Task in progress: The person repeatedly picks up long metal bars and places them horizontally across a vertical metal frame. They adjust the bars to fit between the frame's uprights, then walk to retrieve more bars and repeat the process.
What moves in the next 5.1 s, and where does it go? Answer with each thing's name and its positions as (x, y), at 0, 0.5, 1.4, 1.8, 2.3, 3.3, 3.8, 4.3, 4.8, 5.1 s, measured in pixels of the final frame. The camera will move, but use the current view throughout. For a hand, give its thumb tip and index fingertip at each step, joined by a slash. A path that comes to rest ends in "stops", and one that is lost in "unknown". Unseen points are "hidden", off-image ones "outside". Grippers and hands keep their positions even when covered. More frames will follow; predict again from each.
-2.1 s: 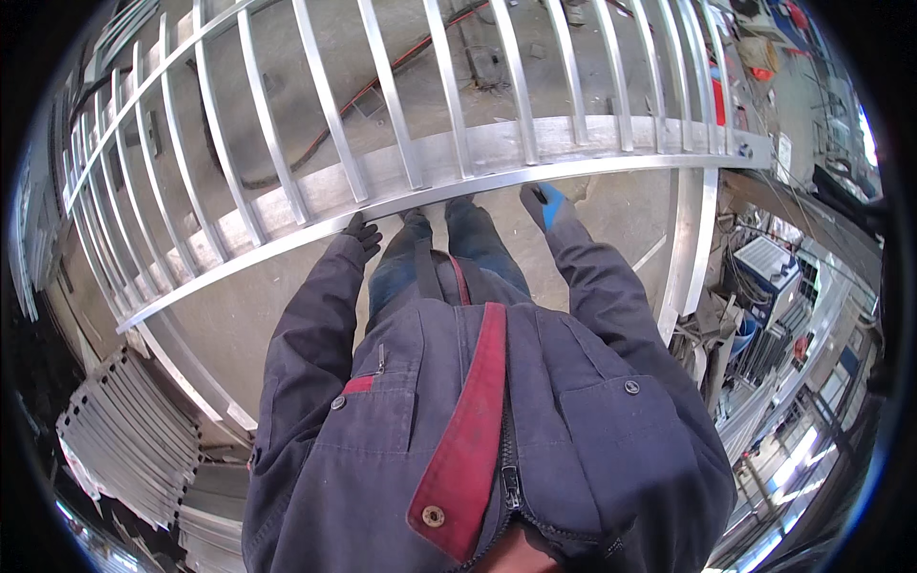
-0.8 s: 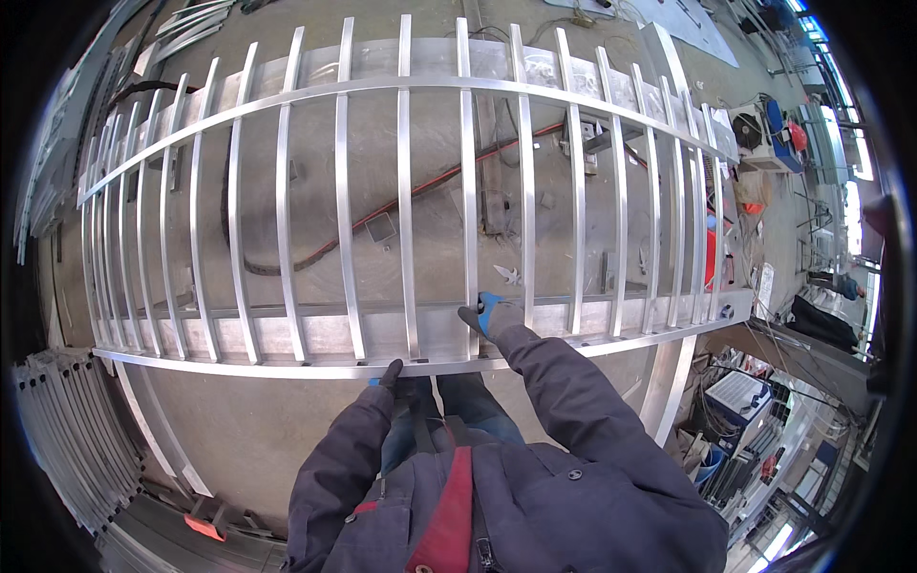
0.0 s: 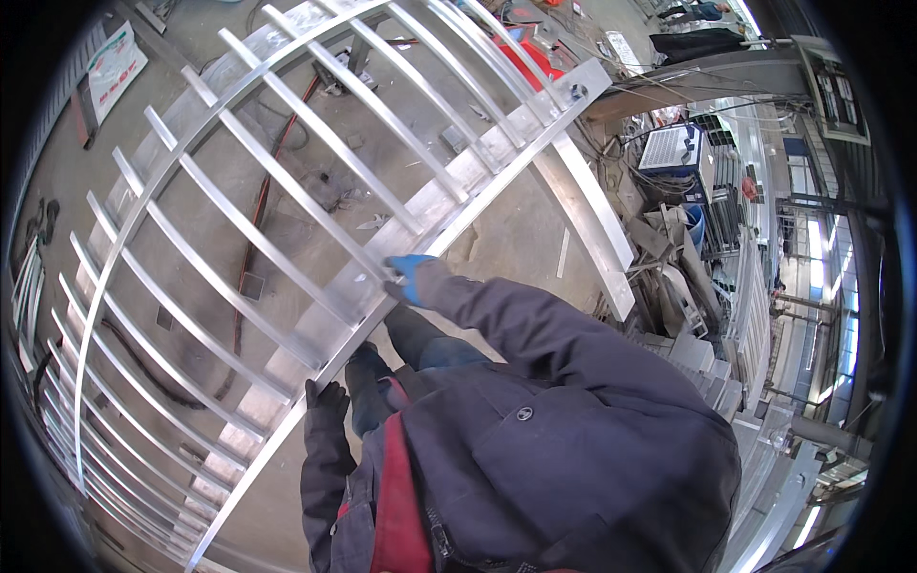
long aluminum rail with square holes: (294, 413) (316, 384) (355, 325) (342, 342) (343, 341) (385, 272) (389, 269) (384, 299) (335, 407) (336, 446)
aluminum picket fence frame: (186, 318) (186, 318) (186, 318) (186, 318) (245, 211) (309, 171) (300, 185) (258, 236) (171, 284) (171, 284)
left hand: (336, 393)/(340, 387) (296, 393)/(321, 384) (299, 402)/(311, 400) (303, 395)/(314, 395) (431, 281)/(439, 278) (465, 216)/(475, 227) (466, 210)/(474, 222) (486, 190)/(487, 198) (499, 311)/(483, 307) (449, 378)/(435, 377)
right hand: (387, 288)/(391, 263) (552, 144)/(550, 149) (550, 124)/(555, 134) (561, 128)/(566, 133) (551, 100)/(551, 98) (545, 98)/(545, 91) (550, 102)/(549, 91) (542, 78)/(539, 70) (498, 205)/(494, 203) (433, 334)/(420, 323)

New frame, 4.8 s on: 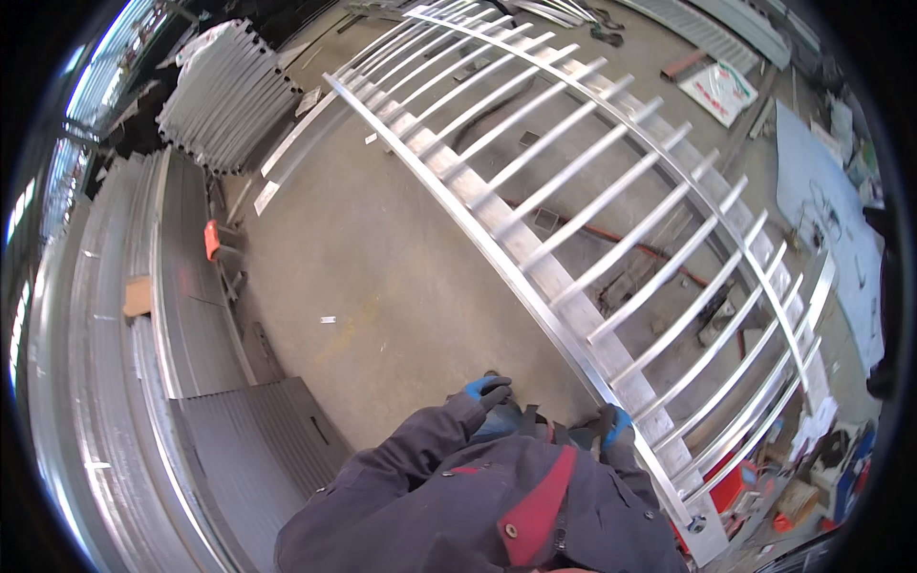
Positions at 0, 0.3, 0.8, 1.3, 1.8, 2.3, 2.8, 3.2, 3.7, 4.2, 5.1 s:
long aluminum rail with square holes: (466, 222) (435, 212) (402, 161) (370, 125) (364, 103) (357, 95) (356, 89) (359, 91) (367, 99) (386, 99) (386, 99)
aluminum picket fence frame: (552, 136) (552, 136) (552, 136) (552, 136) (523, 152) (514, 129) (510, 125) (515, 122) (524, 139) (526, 148) (526, 151)
left hand: (507, 390)/(510, 382) (450, 339)/(451, 330) (360, 256)/(362, 256) (334, 172)/(339, 175) (330, 115)/(334, 120) (345, 95)/(344, 106) (344, 90)/(341, 98) (345, 91)/(343, 101) (347, 99)/(346, 112) (355, 107)/(354, 117) (350, 109)/(353, 116)
right hand: (601, 410)/(601, 411) (502, 323)/(510, 318) (408, 182)/(419, 182) (383, 121)/(395, 122) (373, 74)/(383, 76) (369, 79)/(379, 83) (372, 80)/(380, 83) (375, 77)/(383, 80) (384, 83)/(393, 92) (379, 90)/(390, 100) (383, 93)/(393, 103)

